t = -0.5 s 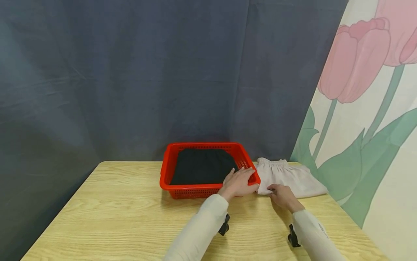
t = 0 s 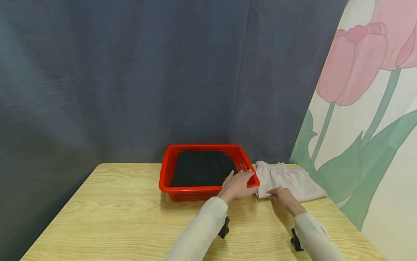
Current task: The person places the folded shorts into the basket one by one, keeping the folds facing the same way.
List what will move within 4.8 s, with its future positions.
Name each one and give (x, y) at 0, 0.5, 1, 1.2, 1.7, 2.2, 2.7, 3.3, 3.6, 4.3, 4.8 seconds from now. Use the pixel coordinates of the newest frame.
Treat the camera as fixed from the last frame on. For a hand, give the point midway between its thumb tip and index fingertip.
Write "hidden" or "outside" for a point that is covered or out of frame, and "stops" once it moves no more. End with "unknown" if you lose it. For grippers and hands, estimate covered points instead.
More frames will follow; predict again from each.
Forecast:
folded beige shorts: (287, 183) (288, 185) (290, 189) (291, 192) (291, 196) (291, 199) (292, 203) (293, 210) (293, 212) (295, 219) (295, 220)
right hand: (274, 196) (275, 200) (275, 204) (276, 206) (276, 212) (276, 216) (277, 220) (277, 229) (277, 231) (277, 239) (277, 241)

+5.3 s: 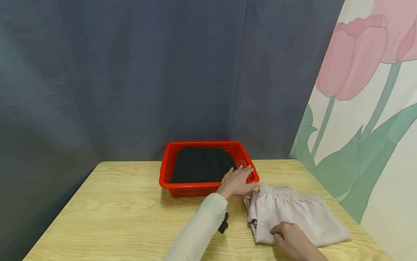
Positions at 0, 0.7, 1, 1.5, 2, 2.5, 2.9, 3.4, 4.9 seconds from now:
left hand: (261, 176) (256, 167) (254, 165) (252, 166) (249, 175) (245, 184) (245, 191) (247, 197) (253, 211)
right hand: (276, 234) (276, 233) (276, 233) (275, 225) (278, 208) (293, 198) (305, 198) (316, 201) (334, 210)

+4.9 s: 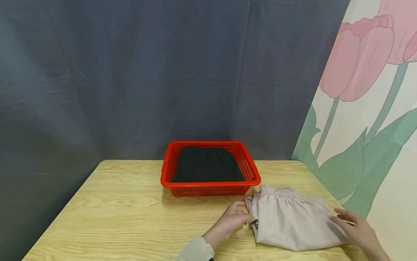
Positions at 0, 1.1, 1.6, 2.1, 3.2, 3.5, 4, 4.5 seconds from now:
folded beige shorts: (296, 217) (297, 219) (297, 220) (297, 220) (298, 222) (299, 222) (303, 222) (311, 223)
left hand: (255, 212) (262, 211) (262, 208) (265, 208) (268, 211) (269, 211) (272, 210) (277, 211)
right hand: (337, 212) (333, 211) (332, 210) (330, 208) (327, 217) (328, 217) (335, 214) (345, 213)

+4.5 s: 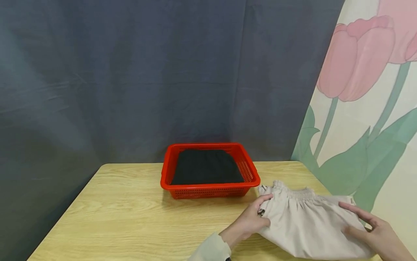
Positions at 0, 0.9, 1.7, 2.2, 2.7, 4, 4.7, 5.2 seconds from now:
folded beige shorts: (311, 223) (311, 216) (295, 204) (284, 198) (272, 193) (240, 181) (227, 177) (223, 172)
left hand: (276, 211) (274, 204) (258, 193) (248, 188) (237, 184) (208, 174) (197, 171) (193, 168)
right hand: (346, 212) (350, 206) (334, 197) (324, 192) (312, 187) (279, 174) (264, 170) (259, 166)

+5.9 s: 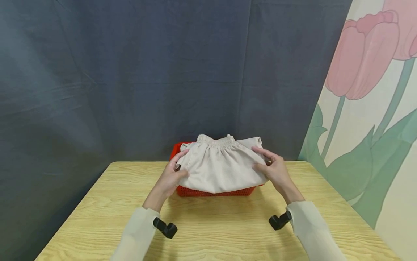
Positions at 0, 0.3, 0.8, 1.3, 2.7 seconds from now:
right hand: (258, 157) (254, 154) (250, 150) (247, 153) (250, 163)

